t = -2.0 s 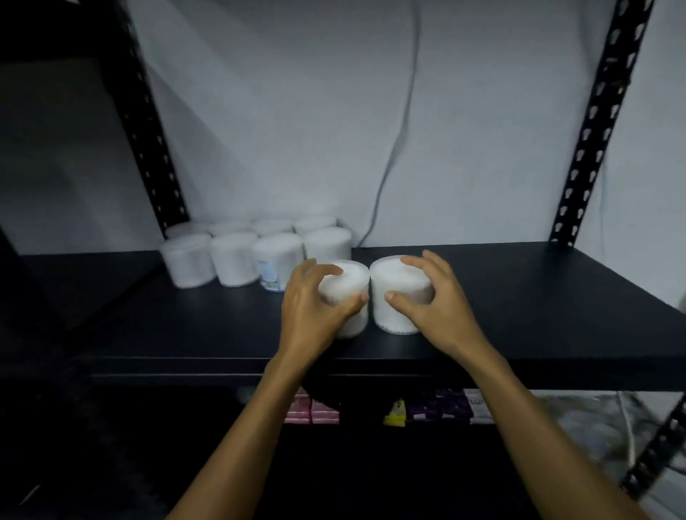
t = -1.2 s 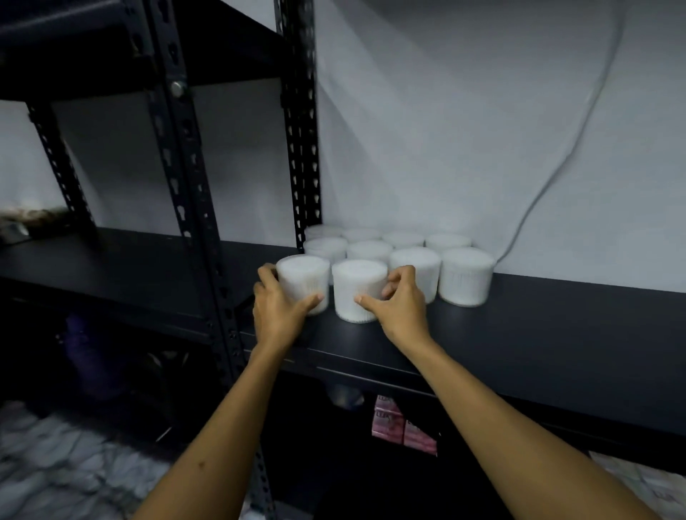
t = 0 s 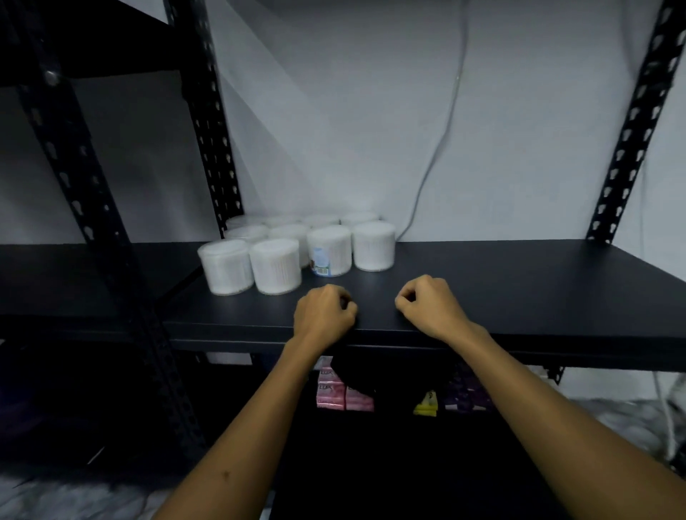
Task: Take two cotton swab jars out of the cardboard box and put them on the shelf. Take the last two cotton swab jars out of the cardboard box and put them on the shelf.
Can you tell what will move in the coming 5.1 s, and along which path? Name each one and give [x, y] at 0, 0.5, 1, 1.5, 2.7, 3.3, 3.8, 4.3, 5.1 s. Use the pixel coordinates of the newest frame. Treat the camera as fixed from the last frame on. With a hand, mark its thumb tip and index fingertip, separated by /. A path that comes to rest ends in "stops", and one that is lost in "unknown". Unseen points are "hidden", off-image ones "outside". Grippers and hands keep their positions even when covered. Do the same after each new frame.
left hand: [349, 304]/[352, 303] [476, 311]/[467, 318] outside/[683, 355] outside outside outside outside outside outside
right hand: [401, 298]/[400, 309] [555, 315]/[548, 323] outside outside outside outside outside outside outside

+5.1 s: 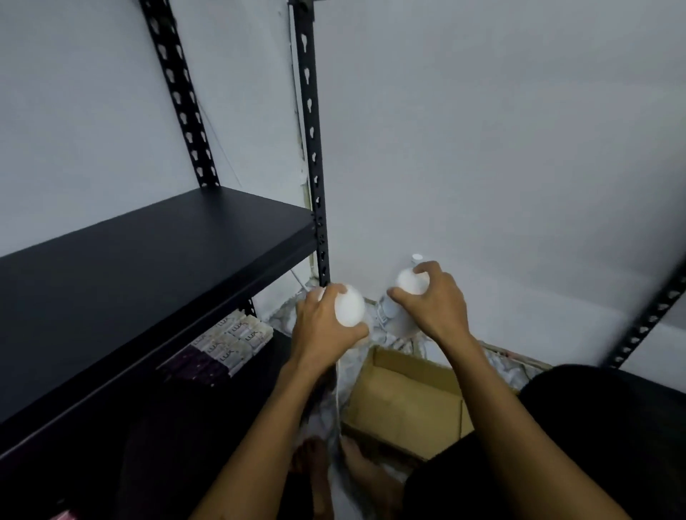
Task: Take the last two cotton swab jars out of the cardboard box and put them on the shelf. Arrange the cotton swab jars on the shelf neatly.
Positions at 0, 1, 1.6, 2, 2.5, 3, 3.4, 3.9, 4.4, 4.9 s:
white cotton swab jar: [343, 308] [19, 315] outside outside outside outside outside outside outside outside
white cotton swab jar: [405, 298] [110, 260] outside outside outside outside outside outside outside [9, 272]
left hand: [362, 327]/[344, 289] [45, 288]/outside outside outside outside outside outside outside outside outside
right hand: [390, 289]/[413, 271] [75, 265]/[86, 229] outside outside outside outside outside outside outside [51, 279]/[13, 255]

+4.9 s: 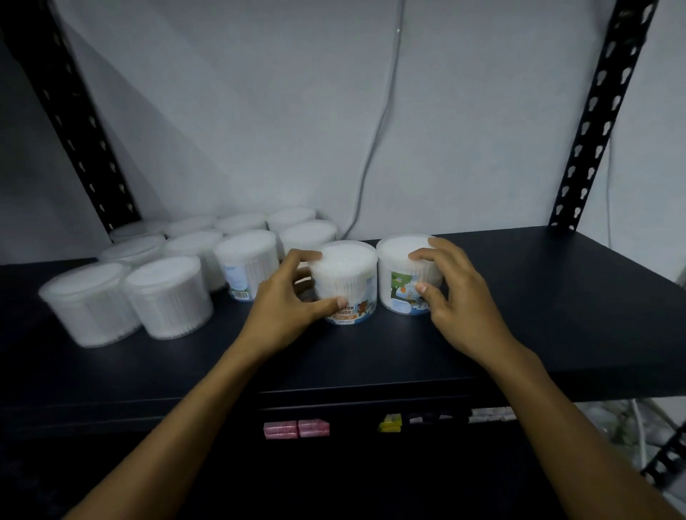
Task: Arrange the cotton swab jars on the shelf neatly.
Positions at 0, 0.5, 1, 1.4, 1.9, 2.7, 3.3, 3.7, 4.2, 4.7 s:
white cotton swab jar: [345, 281] [438, 255] [495, 232] [501, 220] [495, 214] stops
white cotton swab jar: [409, 274] [499, 252] [556, 228] [555, 216] [545, 210] stops
left hand: [345, 304]/[324, 260] [440, 273]/[418, 234] [503, 247]/[482, 211] [508, 233]/[488, 202] [505, 228]/[480, 193] [496, 232]/[478, 203] [496, 233]/[475, 205] stops
right hand: [421, 285]/[411, 257] [512, 262]/[504, 234] [563, 236]/[556, 211] [561, 225]/[565, 199] [547, 217]/[561, 191] [559, 222]/[576, 188] stops

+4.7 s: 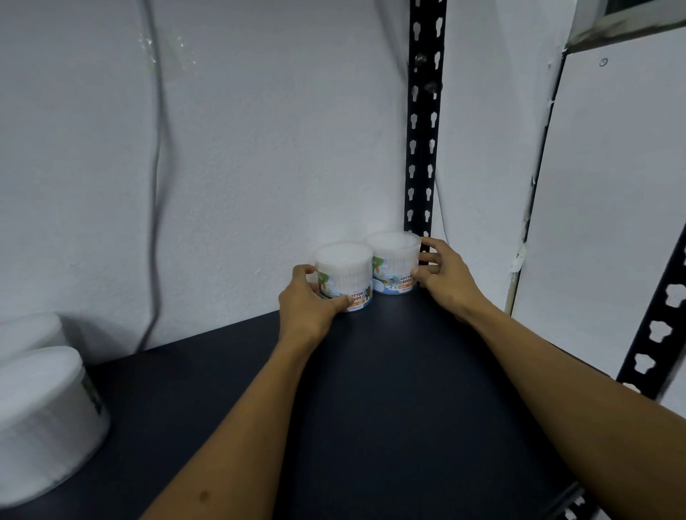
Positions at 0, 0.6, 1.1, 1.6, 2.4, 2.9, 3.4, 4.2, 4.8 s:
white cotton swab jar: outside outside outside outside outside [47, 410] [183, 337] [206, 317] [210, 315]
white cotton swab jar: [47, 425] [47, 425] [47, 425] [47, 425] [34, 417] [142, 371] [254, 313] [267, 300] [271, 302]
left hand: [351, 298]/[317, 267] [334, 301]/[307, 278] [330, 365]/[327, 352] [209, 468]/[209, 468] outside outside [156, 374]/[142, 331] [170, 344]/[140, 295] [174, 345]/[143, 294]
right hand: [416, 272]/[418, 239] [435, 283]/[439, 258] [426, 338]/[421, 333] [350, 405]/[351, 381] outside [99, 426]/[114, 349] [236, 341]/[244, 290] [254, 315]/[255, 279] [255, 311]/[260, 286]

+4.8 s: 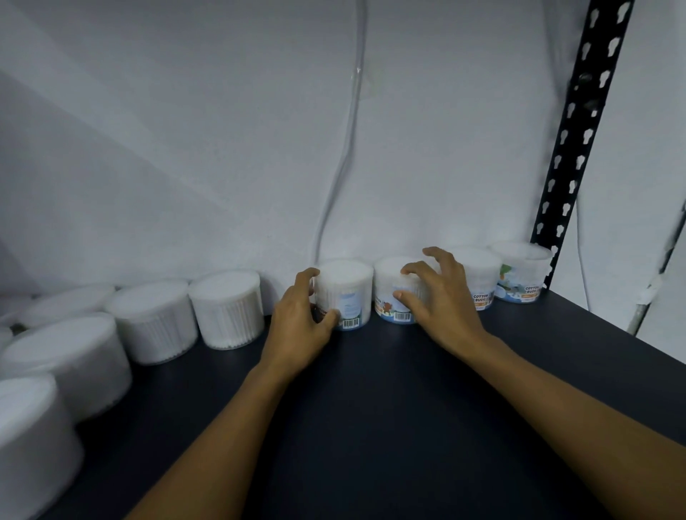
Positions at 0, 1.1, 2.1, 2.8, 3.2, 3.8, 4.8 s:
white cotton swab jar: [344, 293] [352, 293] [361, 292] stops
white cotton swab jar: [401, 289] [409, 288] [420, 287] stops
left hand: [337, 309]/[319, 265] [349, 309]/[324, 292] [357, 309]/[333, 295] [359, 309]/[336, 302] [353, 310]/[324, 282] [358, 313]/[342, 271] [356, 315]/[335, 302]
right hand: [399, 293]/[404, 274] [425, 289]/[410, 274] [471, 268]/[447, 262] [440, 280]/[437, 269] [440, 279]/[436, 269] [439, 279]/[436, 271] [434, 278]/[437, 270]

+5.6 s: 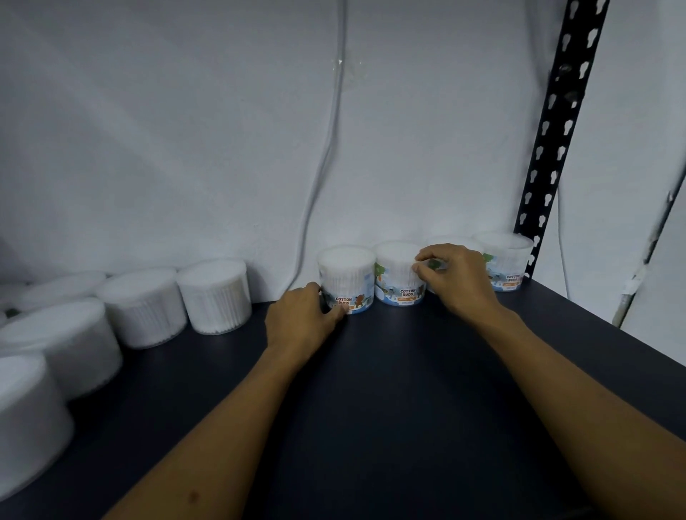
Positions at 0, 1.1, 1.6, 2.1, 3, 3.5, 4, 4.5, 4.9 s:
white cotton swab jar: [143, 307] [143, 307] [143, 307] [143, 307] [143, 307] [143, 307] [128, 302] [144, 302] [178, 323]
white cotton swab jar: [215, 296] [215, 296] [215, 296] [215, 296] [215, 296] [215, 296] [216, 294] [223, 295] [246, 313]
left hand: [344, 301]/[320, 296] [358, 310]/[327, 280] [358, 310]/[328, 283] [358, 309]/[326, 280] [343, 314]/[317, 290] [252, 332]/[245, 339] [179, 300]/[187, 290] [199, 311]/[177, 267] [176, 331]/[191, 294]
right hand: [418, 264]/[418, 259] [419, 264]/[418, 260] [417, 266]/[418, 258] [419, 265]/[418, 258] [378, 292]/[373, 276] [310, 336]/[307, 331] [221, 306]/[219, 261] [219, 311]/[223, 272] [245, 305]/[257, 287]

